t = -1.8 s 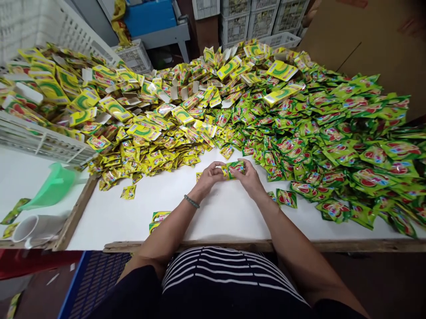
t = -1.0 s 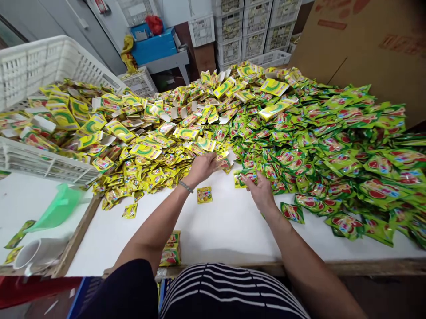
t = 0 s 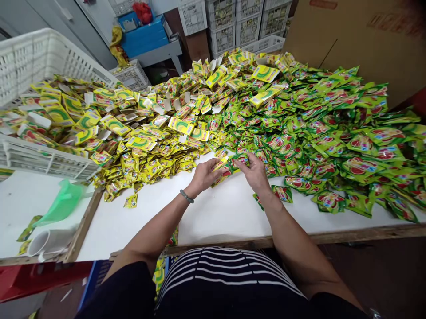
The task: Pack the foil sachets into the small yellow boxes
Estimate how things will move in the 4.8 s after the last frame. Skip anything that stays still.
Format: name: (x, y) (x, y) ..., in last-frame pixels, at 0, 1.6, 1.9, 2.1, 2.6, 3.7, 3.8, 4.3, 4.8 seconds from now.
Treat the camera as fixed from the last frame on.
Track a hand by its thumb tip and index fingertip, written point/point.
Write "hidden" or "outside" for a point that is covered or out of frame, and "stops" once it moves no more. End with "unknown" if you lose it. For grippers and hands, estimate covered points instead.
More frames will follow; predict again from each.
small yellow box: (223, 169) (205, 204) (208, 211) (204, 214) (201, 218) (178, 229) (164, 234) (168, 236) (90, 305)
green foil sachet: (260, 200) (260, 200) (260, 200) (260, 200) (260, 200) (260, 200) (260, 200) (268, 204) (206, 182)
left hand: (228, 169)/(223, 167) (203, 195)/(202, 184) (207, 201)/(205, 194) (201, 205)/(196, 195) (199, 210)/(198, 197) (180, 221)/(181, 204) (174, 233)/(175, 210) (173, 247)/(171, 229) (108, 268)/(99, 260)

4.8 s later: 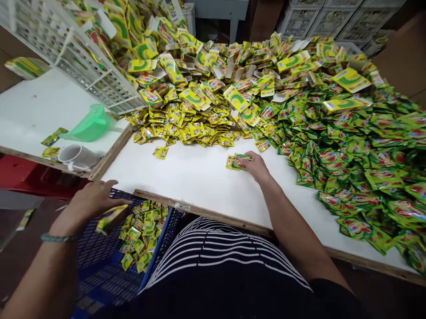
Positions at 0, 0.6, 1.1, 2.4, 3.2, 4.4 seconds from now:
yellow foil sachet: (233, 163) (246, 162) (260, 161) hidden hidden hidden
green foil sachet: (242, 160) (254, 161) (269, 162) (260, 161) (247, 155) hidden
left hand: (133, 196)/(123, 186) (249, 163)/(241, 163) (215, 97)/(202, 87) (248, 166)/(243, 165) (245, 170)/(243, 164) (238, 156)/(231, 147)
right hand: (235, 158)/(239, 159) (247, 161)/(250, 158) (259, 163)/(260, 161) (253, 162)/(252, 160) (244, 157)/(249, 158) (244, 161)/(245, 155)

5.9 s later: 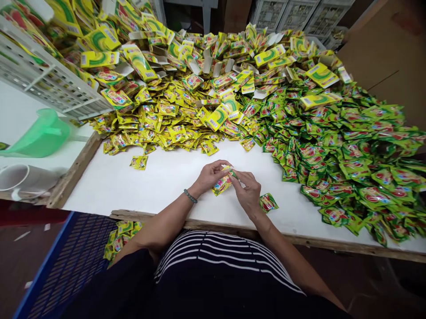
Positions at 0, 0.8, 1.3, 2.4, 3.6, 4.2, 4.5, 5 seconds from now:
green foil sachet: (268, 203) (258, 160) (267, 157) (258, 160) hidden (267, 155) (262, 149) hidden
small yellow box: (223, 182) (166, 188) stops
yellow foil sachet: (209, 148) (213, 142) (238, 153) (245, 163) hidden hidden hidden hidden
small yellow box: hidden hidden hidden hidden (245, 155) (248, 167) (247, 162) (245, 166)
left hand: (233, 172)/(233, 168) (213, 150)/(213, 146) (238, 147)/(233, 150) (247, 158)/(237, 160) (245, 156)/(240, 149) (253, 169)/(245, 161) (251, 165)/(242, 159) (250, 161)/(241, 158)
right hand: (232, 176)/(228, 171) (252, 159)/(254, 164) (257, 157)/(254, 153) (247, 162)/(247, 156) unknown

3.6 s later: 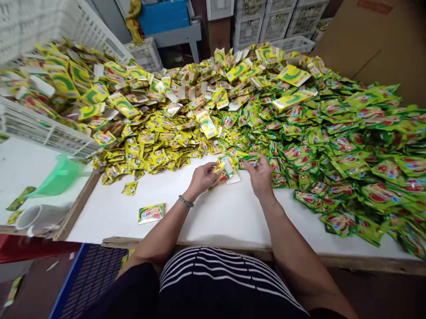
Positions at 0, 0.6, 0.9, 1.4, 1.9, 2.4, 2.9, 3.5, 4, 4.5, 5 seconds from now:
small yellow box: (220, 172) (224, 184) (222, 180) (219, 184) (217, 180) (218, 184) (220, 185) (186, 193) (151, 195) stops
small yellow box: hidden hidden hidden hidden hidden hidden hidden hidden (193, 189) (214, 182) (215, 186)
green foil sachet: hidden hidden hidden hidden hidden hidden hidden hidden (266, 165) (243, 171) (228, 181)
left hand: (222, 172)/(219, 165) (230, 184)/(226, 176) (227, 182)/(222, 175) (224, 178)/(220, 174) (219, 172)/(214, 163) (219, 176)/(215, 169) (222, 178)/(219, 172) (191, 191)/(193, 187) (214, 203)/(219, 177) (217, 192)/(214, 177) (218, 193)/(216, 177)

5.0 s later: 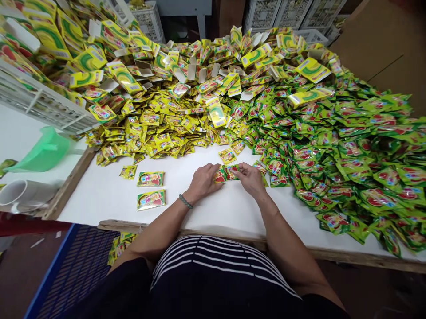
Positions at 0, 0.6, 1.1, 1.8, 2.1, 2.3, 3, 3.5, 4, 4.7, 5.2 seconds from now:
small yellow box: (218, 175) (210, 178) (205, 177) (212, 183) (210, 183) (212, 183) (211, 185) (210, 177) (216, 180) (211, 177) (214, 178)
green foil sachet: (234, 172) (219, 169) (212, 161) hidden hidden hidden hidden hidden hidden hidden hidden
yellow foil sachet: (227, 156) (227, 156) (230, 160) (221, 166) (219, 167) (219, 168) hidden hidden hidden hidden hidden
left hand: (221, 183)/(220, 167) (218, 177)/(215, 170) (212, 170)/(209, 162) (222, 177)/(221, 165) (220, 176)/(219, 164) (220, 177)/(219, 166) (219, 180)/(218, 169) (214, 168)/(209, 159) (218, 177)/(218, 161) (214, 170)/(210, 161) (216, 169)/(215, 163)
right hand: (231, 170)/(237, 174) (221, 160)/(225, 162) (229, 158)/(234, 160) (224, 164)/(226, 165) (220, 167)/(221, 168) (222, 167)/(224, 168) (215, 171)/(212, 181) (216, 170)/(217, 163) (221, 170)/(222, 167) (217, 171)/(221, 158) (223, 164)/(219, 164)

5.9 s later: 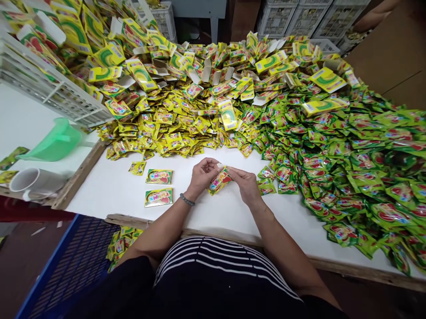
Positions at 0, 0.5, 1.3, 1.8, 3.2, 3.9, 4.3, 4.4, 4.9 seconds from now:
small yellow box: (220, 181) (223, 180) (222, 182) (224, 182) (163, 191) (150, 191) stops
yellow foil sachet: (246, 150) (246, 150) (246, 150) (246, 150) (246, 150) (249, 163) (245, 187) (245, 190) (251, 177)
left hand: (224, 169)/(218, 164) (226, 170)/(222, 166) (226, 171)/(224, 167) (228, 171)/(225, 167) (182, 180)/(183, 172) (247, 166)/(243, 153) (235, 167)/(228, 163) (238, 168)/(226, 163) (238, 174)/(232, 171)
right hand: (227, 171)/(225, 166) (230, 167)/(228, 165) (232, 170)/(229, 168) (231, 169)/(226, 169) (262, 172)/(265, 165) (257, 165)/(254, 163) (246, 174)/(246, 176) (242, 181)/(244, 174) (247, 170)/(246, 169)

